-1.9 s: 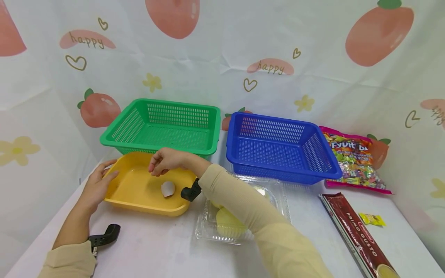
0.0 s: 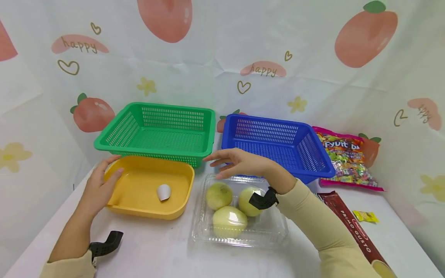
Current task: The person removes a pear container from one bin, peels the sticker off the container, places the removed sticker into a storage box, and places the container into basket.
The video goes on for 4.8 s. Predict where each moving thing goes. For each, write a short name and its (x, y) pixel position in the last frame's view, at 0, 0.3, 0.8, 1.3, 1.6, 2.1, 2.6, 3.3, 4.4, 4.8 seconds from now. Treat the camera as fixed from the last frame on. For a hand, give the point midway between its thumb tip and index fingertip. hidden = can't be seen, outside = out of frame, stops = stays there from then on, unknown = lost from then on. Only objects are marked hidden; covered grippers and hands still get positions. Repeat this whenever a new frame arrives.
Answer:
left hand: (115, 161) (128, 163) (149, 170) (172, 180) (187, 190) (203, 204) (208, 212) (210, 215) stops
right hand: (207, 170) (223, 173) (244, 181) (259, 190) (266, 197) (272, 206) (272, 217) (266, 222) stops

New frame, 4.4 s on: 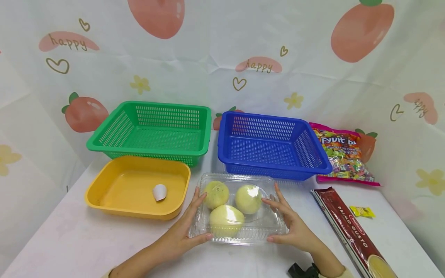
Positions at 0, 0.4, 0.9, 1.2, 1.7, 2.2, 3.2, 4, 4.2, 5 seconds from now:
clear plastic pear container: (236, 209) (237, 210) (237, 208) (235, 205) (227, 192) (206, 171) (172, 128) (160, 120) (160, 123) (160, 133)
left hand: (207, 215) (206, 215) (206, 216) (202, 214) (190, 201) (168, 177) (138, 114) (131, 98) (132, 104) (132, 116)
right hand: (264, 221) (264, 221) (266, 221) (268, 221) (260, 207) (237, 181) (201, 117) (185, 108) (183, 113) (183, 123)

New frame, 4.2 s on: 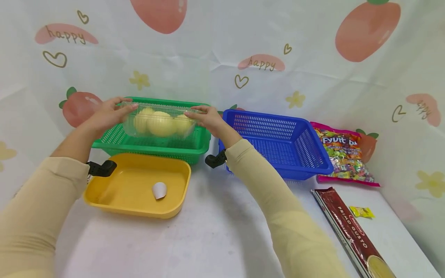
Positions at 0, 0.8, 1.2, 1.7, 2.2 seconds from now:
clear plastic pear container: (161, 120) (160, 130) (161, 131) stops
left hand: (132, 100) (132, 112) (131, 114) unknown
right hand: (185, 110) (183, 120) (182, 122) (181, 123) (180, 127)

